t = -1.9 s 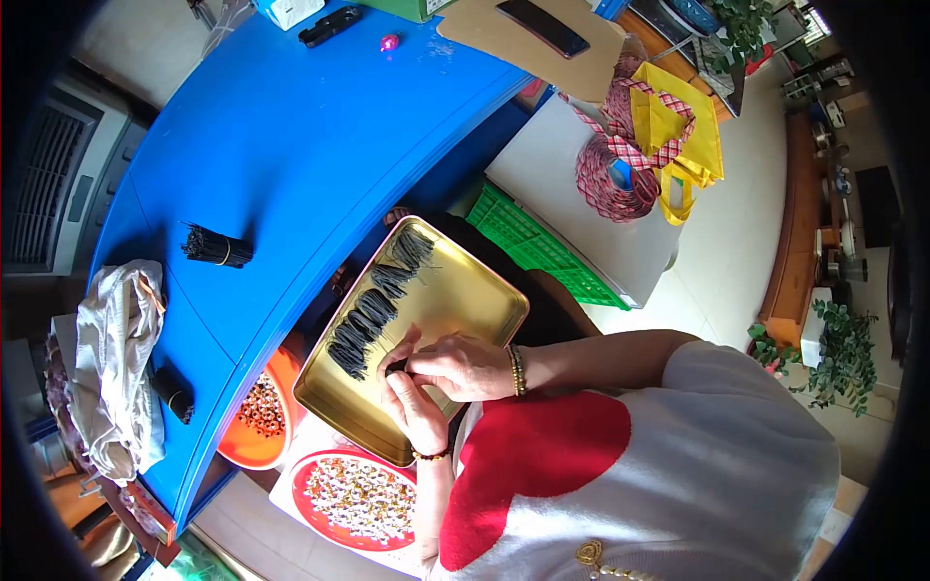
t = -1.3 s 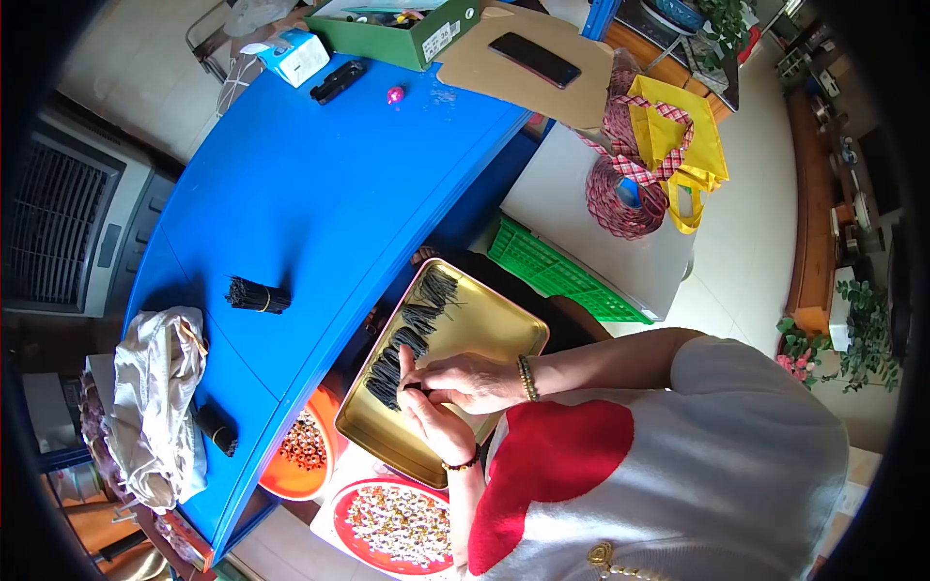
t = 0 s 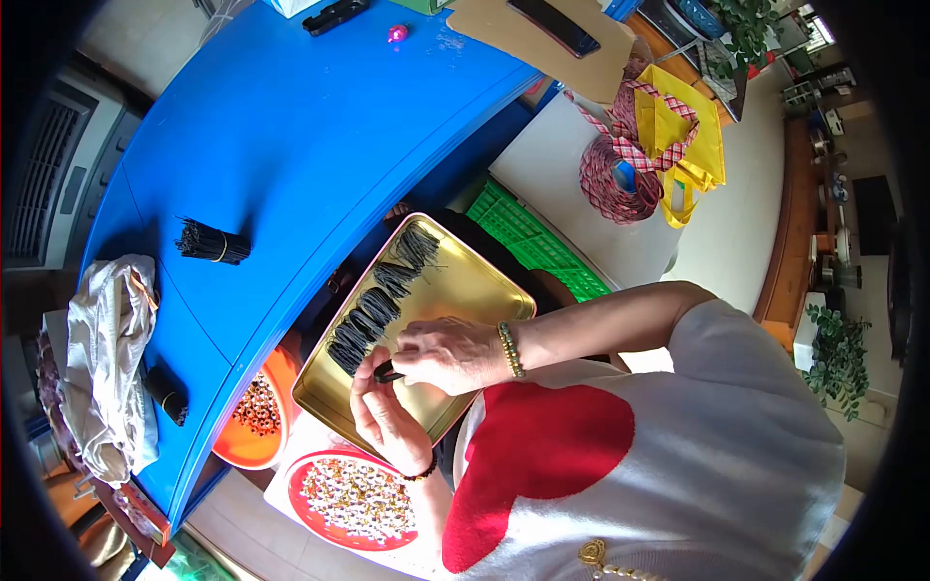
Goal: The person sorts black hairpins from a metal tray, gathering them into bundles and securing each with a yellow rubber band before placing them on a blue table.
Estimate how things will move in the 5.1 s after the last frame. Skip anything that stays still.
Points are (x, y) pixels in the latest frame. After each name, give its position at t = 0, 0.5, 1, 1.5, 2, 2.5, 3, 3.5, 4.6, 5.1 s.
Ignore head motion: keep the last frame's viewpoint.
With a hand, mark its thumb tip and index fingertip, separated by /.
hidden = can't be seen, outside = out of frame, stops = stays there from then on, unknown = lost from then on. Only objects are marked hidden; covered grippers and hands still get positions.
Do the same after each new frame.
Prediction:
small bunch of black pins: (387, 372) (390, 368) (393, 372) (362, 375) (327, 378) (339, 374) stops
small bunch of black pins: hidden hidden hidden hidden hidden hidden hidden hidden (158, 203) (250, 155)
left hand: (366, 395)/(371, 363) (372, 384)/(373, 360) (376, 383)/(378, 362) (350, 382)/(349, 367) (323, 362)/(312, 362) (263, 382)/(243, 372) (224, 216)/(202, 217) (222, 224)/(199, 224) (235, 230)/(213, 225) (237, 233)/(212, 227)
right hand: (411, 385)/(406, 370) (400, 381)/(391, 357) (406, 378)/(401, 363) (376, 378)/(368, 369) (293, 309)/(288, 289) (183, 244)/(186, 227) (190, 216)/(196, 213) (187, 225)/(187, 216) (161, 216)/(169, 211) (251, 162)/(257, 157)

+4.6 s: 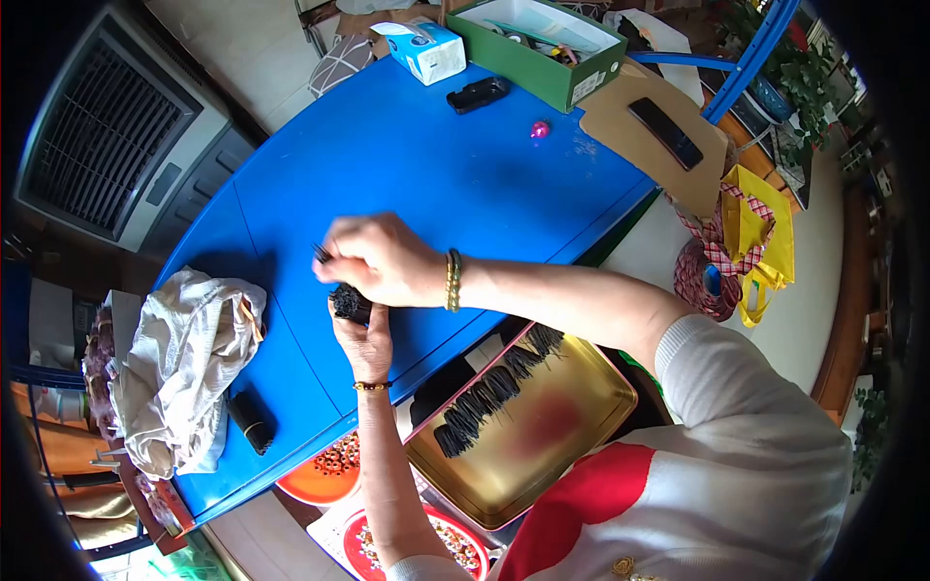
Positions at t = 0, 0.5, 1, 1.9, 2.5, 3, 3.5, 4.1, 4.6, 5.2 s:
small bunch of black pins: (323, 257) (418, 232) (444, 232) (442, 239) (441, 244) (467, 239) (486, 286) (506, 353) (520, 364) (570, 429)
left hand: (382, 296)/(357, 284) (386, 300)/(358, 287) (437, 321)/(429, 307) (465, 259)/(454, 236) (459, 252)/(462, 246) (463, 246)/(489, 247) (484, 296)/(493, 317) (498, 354)/(497, 362) (508, 352)/(504, 360) (539, 429)/(546, 418)
right hand: (326, 271)/(334, 268) (419, 239)/(424, 235) (445, 243)/(451, 245) (447, 289)/(411, 220) (454, 253)/(442, 225) (446, 219)/(460, 229) (497, 280)/(477, 262) (522, 345)/(532, 339) (532, 348)/(530, 338) (588, 417)/(578, 452)

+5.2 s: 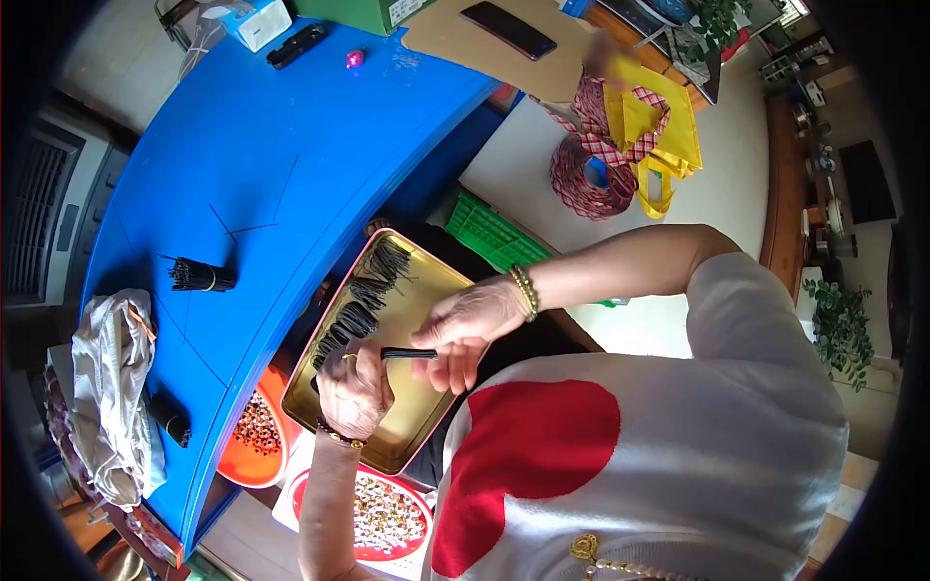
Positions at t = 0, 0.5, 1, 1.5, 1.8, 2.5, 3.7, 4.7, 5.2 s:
small bunch of black pins: (405, 353) (399, 373) (416, 381) (438, 387) (417, 381) (420, 387) (407, 417) (380, 384) (361, 381)
left hand: (377, 358)/(375, 345) (394, 368)/(384, 347) (411, 377)/(409, 366) (428, 377)/(430, 370) (416, 380)/(424, 373) (377, 357)/(457, 355) (371, 414)/(425, 409) (308, 379)/(347, 353) (356, 389)/(350, 360)
right hand: (409, 337)/(425, 378) (417, 368)/(444, 401) (430, 385)/(470, 418) (445, 401)/(469, 422) (416, 393)/(438, 417) (435, 391)/(467, 412) (420, 414)/(406, 414) (375, 371)/(401, 385) (381, 387)/(382, 378)

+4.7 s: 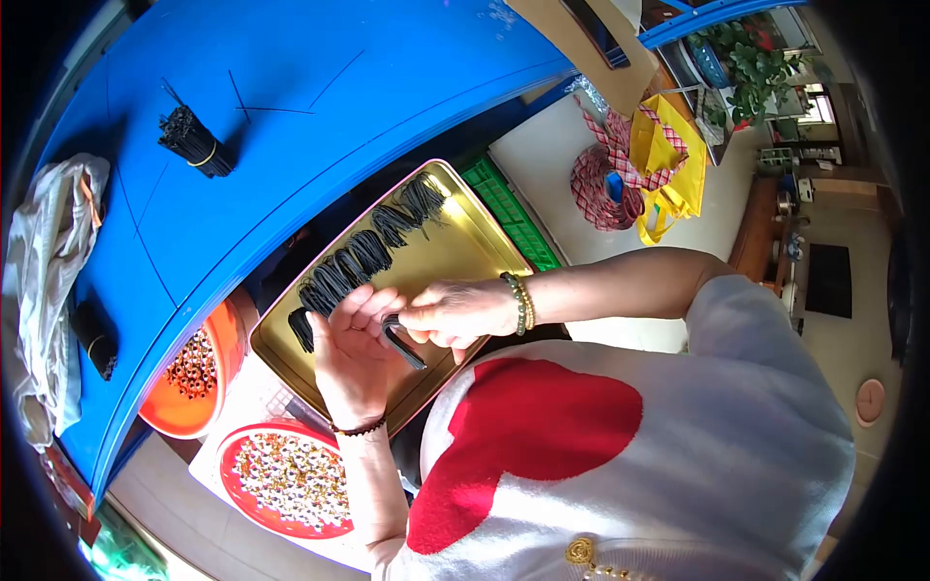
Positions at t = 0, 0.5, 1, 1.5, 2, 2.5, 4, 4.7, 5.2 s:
small bunch of black pins: (400, 338) (382, 329) (384, 327) (372, 330) (378, 351) (370, 353) (359, 347) (382, 335) (317, 327)
left hand: (307, 316)/(368, 291) (381, 339)/(370, 301) (363, 329)/(399, 303) (337, 334)/(371, 313) (363, 366)/(383, 329) (356, 372)/(380, 334) (327, 339)/(353, 320) (386, 317)/(408, 332) (337, 316)/(327, 312)
right hand: (400, 321)/(425, 343) (403, 341)/(407, 330) (400, 359)/(411, 342) (402, 338)/(412, 319) (410, 400)/(415, 338) (402, 392)/(407, 347) (440, 305)/(441, 316) (426, 294)/(423, 304) (442, 297)/(444, 301)

